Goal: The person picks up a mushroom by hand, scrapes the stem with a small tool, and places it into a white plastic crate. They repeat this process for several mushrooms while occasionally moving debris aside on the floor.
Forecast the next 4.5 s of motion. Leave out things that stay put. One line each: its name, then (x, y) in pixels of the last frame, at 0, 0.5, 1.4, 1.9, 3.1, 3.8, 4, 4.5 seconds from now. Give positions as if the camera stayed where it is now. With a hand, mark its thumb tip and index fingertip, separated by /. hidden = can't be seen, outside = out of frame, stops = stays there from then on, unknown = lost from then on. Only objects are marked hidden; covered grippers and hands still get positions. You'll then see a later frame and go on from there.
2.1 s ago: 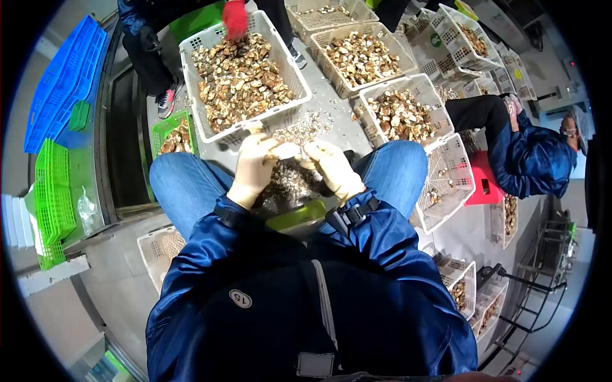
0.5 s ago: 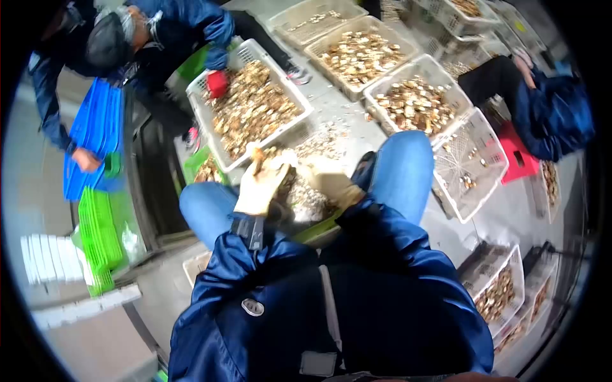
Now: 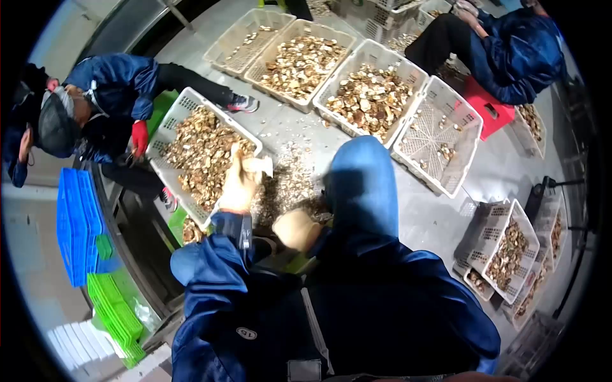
brown-capped mushroom: hidden hidden hidden (227, 140) (247, 216) (249, 222) stops
left hand: (233, 155)/(241, 147) (235, 144)/(240, 132) (223, 138)/(220, 135) (230, 146)/(222, 131) (247, 223)/(245, 209) (263, 229)/(244, 210) stops
right hand: (282, 234)/(283, 231) (274, 241)/(275, 236) (269, 231)/(270, 230) (266, 231)/(270, 228) (261, 221)/(262, 213) (262, 216)/(266, 212) (264, 214)/(267, 208) (259, 216)/(259, 208)

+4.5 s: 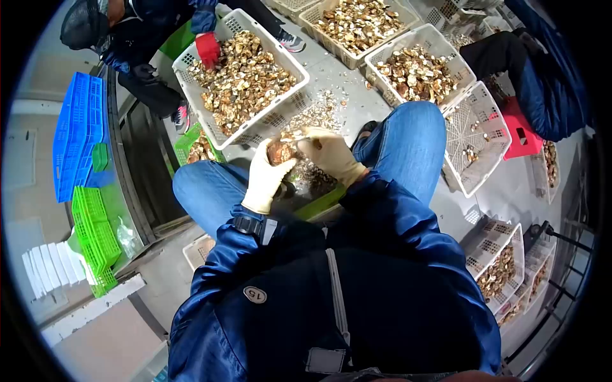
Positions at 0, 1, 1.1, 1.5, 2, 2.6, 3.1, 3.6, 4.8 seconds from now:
brown-capped mushroom: (281, 151) (288, 153) (289, 155) (293, 155) (281, 145) (296, 129) hidden hidden hidden
left hand: (296, 161)/(279, 137) (293, 166)/(284, 138) (294, 165)/(287, 137) (295, 164)/(291, 140) (288, 154)/(276, 134) (283, 116)/(295, 113) (349, 26)/(353, 28) (204, 104)/(207, 98) (283, 92)/(278, 85)
right hand: (299, 143)/(300, 136) (305, 140)/(310, 139) (308, 143)/(318, 148) (306, 140)/(308, 146) (311, 137)/(312, 141) (312, 170)/(315, 171) (307, 168)/(307, 166) (296, 180)/(297, 180) (284, 164)/(286, 163)

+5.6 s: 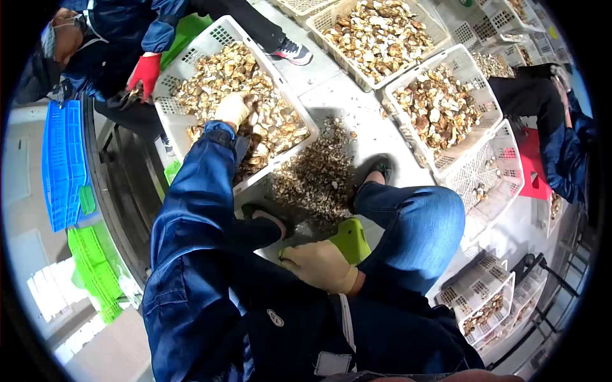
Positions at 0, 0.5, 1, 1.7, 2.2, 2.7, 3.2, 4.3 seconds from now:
brown-capped mushroom: hidden hidden hidden hidden (262, 245) (285, 251) (283, 243) (291, 248)
small scraping knife: hidden hidden hidden hidden (292, 261) (297, 262) (292, 257) (301, 251)
left hand: (252, 103)/(250, 98) (261, 71)/(255, 61) (254, 88)/(246, 85) (254, 97)/(247, 96) (255, 255)/(259, 227) (284, 260)/(289, 242) (290, 252)/(288, 231) (295, 256)/(293, 240)
right hand: (285, 263)/(288, 257) (290, 252)/(293, 246) (286, 267)/(289, 259) (293, 262)/(295, 255) (295, 267)/(294, 256) (303, 268)/(304, 258) (302, 264)/(305, 257) (308, 253)/(311, 246)

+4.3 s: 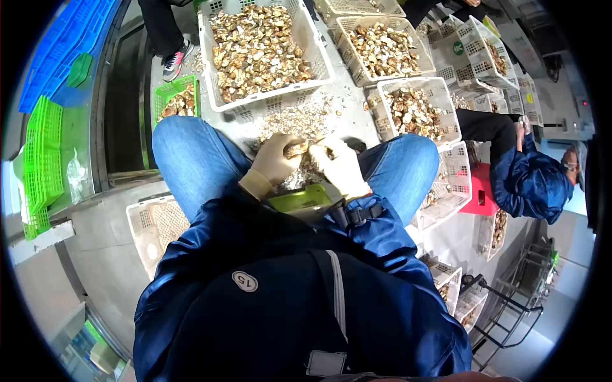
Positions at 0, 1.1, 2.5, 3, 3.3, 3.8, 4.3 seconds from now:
small scraping knife: (310, 148) (313, 144) (321, 146) (323, 146) (327, 147) (338, 140) hidden
left hand: (299, 157)/(300, 142) (296, 151)/(297, 142) (304, 152)/(299, 138) (295, 142)/(301, 149) (292, 147)/(298, 154) (300, 141)/(308, 150) (401, 49)/(396, 47)
right hand: (317, 148)/(320, 145) (317, 148)/(315, 142) (321, 144)/(320, 143) (323, 146)/(323, 141) (325, 145)/(324, 138) (332, 142)/(334, 143) (325, 152)/(325, 151)

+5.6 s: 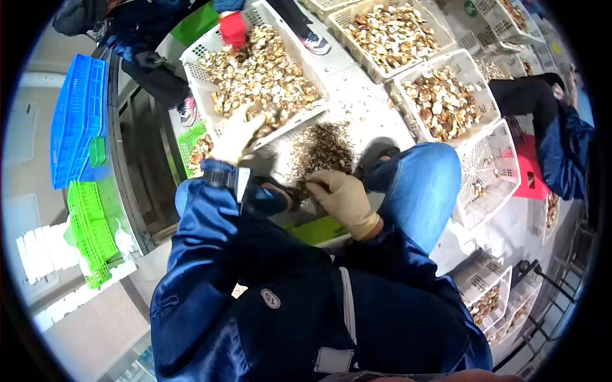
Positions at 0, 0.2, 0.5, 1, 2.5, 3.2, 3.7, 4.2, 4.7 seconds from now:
brown-capped mushroom: (256, 115) (293, 170) (299, 185) (304, 196) (306, 187) (307, 190) (307, 191) (300, 187) (305, 192)
small scraping knife: hidden (310, 178) (319, 188) (326, 197) hidden (318, 190) (316, 192) (321, 188) (330, 187)
left hand: (264, 117)/(261, 109) (287, 161)/(291, 151) (305, 187)/(307, 176) (306, 199)/(306, 191) (305, 192)/(304, 179) (310, 196)/(309, 182) (309, 197)/(308, 185) (311, 194)/(304, 179) (311, 198)/(307, 186)
right hand: (311, 186)/(312, 179) (318, 182)/(318, 173) (325, 194)/(328, 184) (327, 198)/(330, 186) (327, 188)/(329, 189) (324, 193)/(329, 186) (324, 193)/(329, 190) (326, 190)/(331, 184) (329, 189)/(331, 187)

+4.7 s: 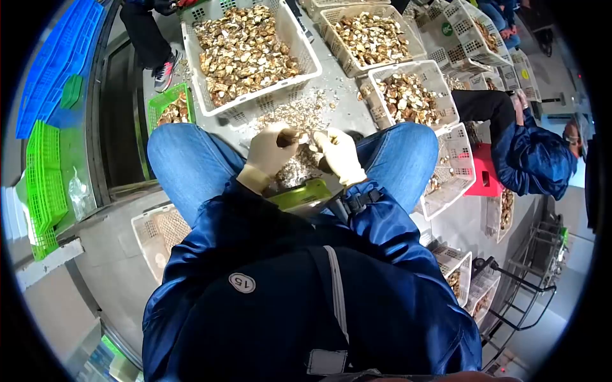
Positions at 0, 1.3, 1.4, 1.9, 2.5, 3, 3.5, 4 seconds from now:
brown-capped mushroom: (291, 138) (287, 134) (289, 137) (292, 139) (289, 135) (289, 138) (296, 137) (282, 125)
left hand: (297, 144)/(293, 134) (294, 140)/(288, 124) (295, 140)/(289, 124) (294, 143)/(296, 135) (292, 140)/(292, 126) (289, 141)/(292, 132) (295, 142)/(303, 133) (286, 131)/(287, 118)

